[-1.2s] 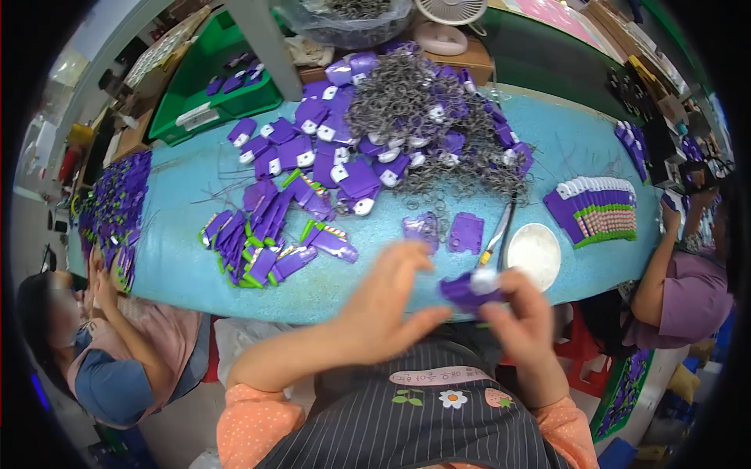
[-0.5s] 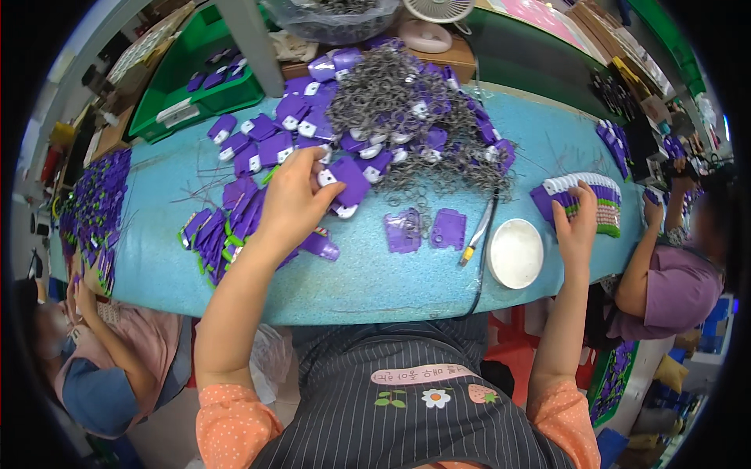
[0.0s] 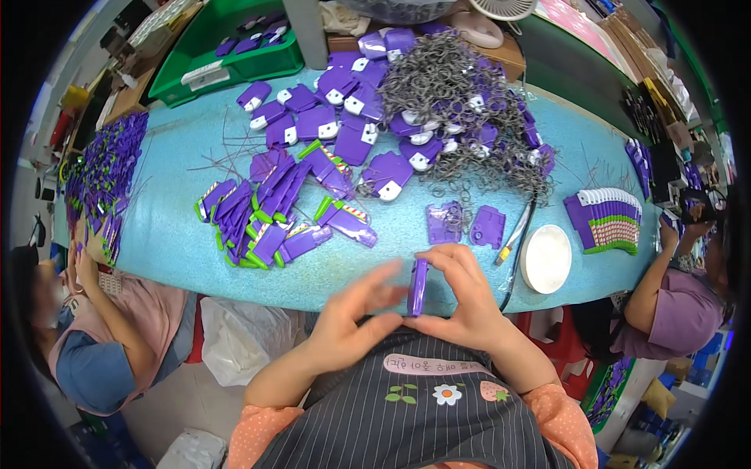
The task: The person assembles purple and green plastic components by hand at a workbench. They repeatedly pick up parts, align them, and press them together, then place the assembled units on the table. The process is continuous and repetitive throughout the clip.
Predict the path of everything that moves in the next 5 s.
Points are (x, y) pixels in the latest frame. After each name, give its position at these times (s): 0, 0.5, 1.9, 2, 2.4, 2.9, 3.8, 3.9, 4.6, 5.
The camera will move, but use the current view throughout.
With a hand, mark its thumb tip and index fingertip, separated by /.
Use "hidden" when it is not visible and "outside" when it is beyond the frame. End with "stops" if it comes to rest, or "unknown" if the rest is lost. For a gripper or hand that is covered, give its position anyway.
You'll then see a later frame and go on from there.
purple housing half with pivot post: (414, 287) (293, 233) (365, 284) (387, 307) (385, 297) (401, 307) (414, 309) (415, 308) (388, 292) (384, 292)
purple housing cover with white tip: (421, 287) (408, 269) (415, 267) stops
purple wing blade with green tip: (266, 245) hidden (367, 327) (382, 346) (394, 339) (404, 342) hidden hidden (416, 331) (410, 327)
left hand: (397, 304)/(396, 262) (291, 239)/(295, 223) (368, 294)/(383, 280) (383, 313)/(399, 300) (382, 311)/(397, 289) (401, 323)/(408, 304) (404, 320)/(403, 297) (408, 320)/(408, 297) (394, 310)/(401, 280) (387, 307)/(395, 276)
right hand: (412, 321)/(420, 258) (394, 281)/(403, 227) (427, 284)/(427, 276) (440, 259)/(422, 262) (435, 294)/(436, 283) (429, 296)/(434, 284) (422, 310)/(419, 284) (423, 310)/(419, 285) (488, 215)/(493, 207) (480, 213)/(482, 215)

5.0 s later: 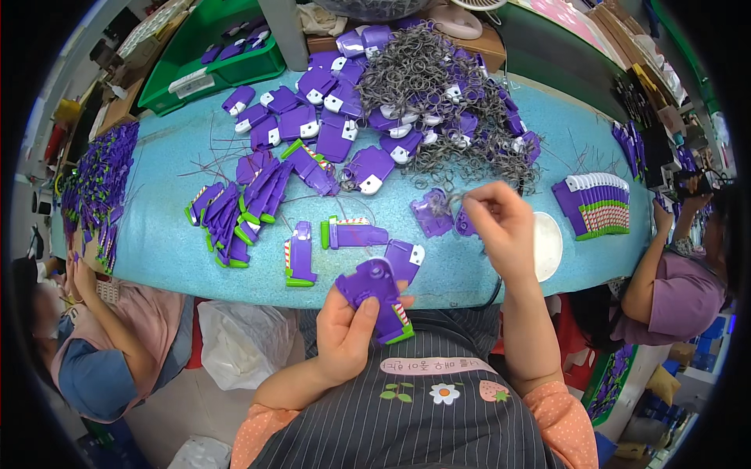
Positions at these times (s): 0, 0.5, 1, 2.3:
purple housing half with pivot post: (368, 286) (407, 214) (427, 223) (434, 298)
purple wing blade with green tip: (392, 319) (414, 263) (426, 279) (431, 341)
metal torsion spring: (451, 202) (444, 220) (462, 234) (456, 298)
left hand: (373, 300)/(380, 270) (411, 224)/(418, 206) (425, 230)/(436, 215) (428, 320)/(444, 291)
right hand: (463, 204)/(466, 206) (453, 233)/(455, 227) (477, 239)/(472, 226) (469, 307)/(470, 299)

